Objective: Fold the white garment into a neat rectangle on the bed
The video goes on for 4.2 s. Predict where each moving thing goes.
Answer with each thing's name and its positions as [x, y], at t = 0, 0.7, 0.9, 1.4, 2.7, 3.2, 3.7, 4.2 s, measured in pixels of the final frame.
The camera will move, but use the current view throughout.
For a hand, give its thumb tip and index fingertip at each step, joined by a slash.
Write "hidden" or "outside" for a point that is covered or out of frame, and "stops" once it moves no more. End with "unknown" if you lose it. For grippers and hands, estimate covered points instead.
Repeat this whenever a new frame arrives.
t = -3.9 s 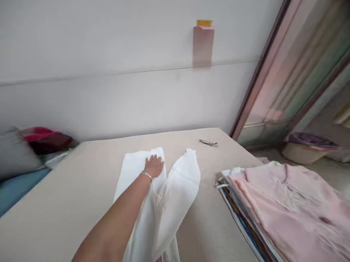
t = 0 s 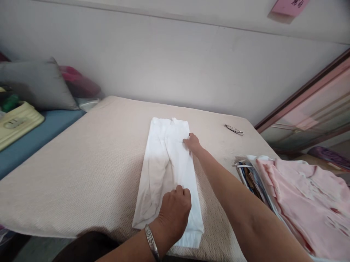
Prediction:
left hand: [178, 204]/[184, 200] [159, 174]/[164, 170] [157, 170]/[163, 165] [165, 172]/[174, 163] [182, 183]/[176, 164] [181, 199]/[175, 166] [180, 206]/[175, 166] [166, 159]/[162, 152]
right hand: [184, 140]/[186, 135] [179, 160]/[179, 158] [176, 163]/[178, 160] [175, 177]/[181, 169] [166, 149]/[169, 139] [182, 210]/[179, 186] [183, 217]/[179, 188] [200, 196]/[197, 198]

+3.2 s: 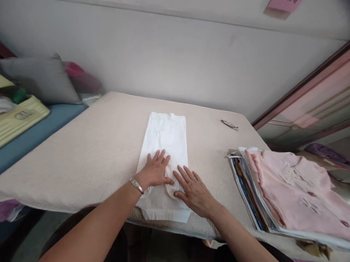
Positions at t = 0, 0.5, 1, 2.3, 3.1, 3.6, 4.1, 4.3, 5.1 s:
left hand: [174, 184]/[170, 156] [172, 189]/[170, 156] [160, 147]/[158, 143] [161, 158]/[156, 160] [167, 158]/[165, 156] [174, 166]/[175, 154] [159, 155]/[162, 151] [160, 154]/[163, 148] [176, 183]/[174, 158]
right hand: [174, 193]/[173, 173] [174, 199]/[173, 175] [190, 180]/[188, 183] [187, 201]/[182, 198] [192, 196]/[196, 196] [191, 194]/[190, 188] [186, 189]/[180, 176] [187, 190]/[180, 176] [181, 177]/[183, 162]

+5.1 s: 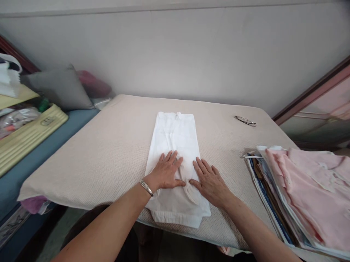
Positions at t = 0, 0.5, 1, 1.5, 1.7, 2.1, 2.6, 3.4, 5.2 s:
left hand: [186, 185]/[183, 158] [184, 179]/[184, 157] [170, 167]/[178, 155] [170, 167]/[180, 154] [170, 167]/[181, 155] [171, 166]/[180, 156] [177, 168]/[183, 158] [130, 200]/[154, 184] [164, 158]/[159, 163]
right hand: [191, 178]/[193, 163] [191, 178]/[194, 166] [192, 191]/[188, 180] [190, 181]/[187, 175] [189, 177]/[189, 176] [188, 183]/[186, 173] [190, 181]/[187, 173] [215, 205]/[197, 193] [209, 162]/[208, 168]

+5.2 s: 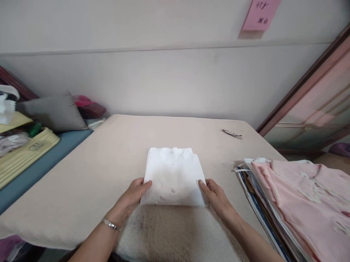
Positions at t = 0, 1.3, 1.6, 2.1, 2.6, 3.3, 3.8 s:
white garment: [173, 177] [178, 192] [177, 192] [172, 190] [176, 191] [173, 189] [173, 189]
left hand: [155, 179]/[151, 185] [167, 179]/[163, 167] [174, 186]/[167, 171] [164, 175]/[160, 164] [176, 186]/[170, 171] [164, 188]/[159, 174] [160, 176]/[154, 165]
right hand: [200, 179]/[200, 186] [192, 177]/[196, 166] [186, 182]/[189, 169] [174, 197]/[179, 179] [185, 181]/[191, 168] [177, 202]/[181, 182] [179, 204]/[184, 182]

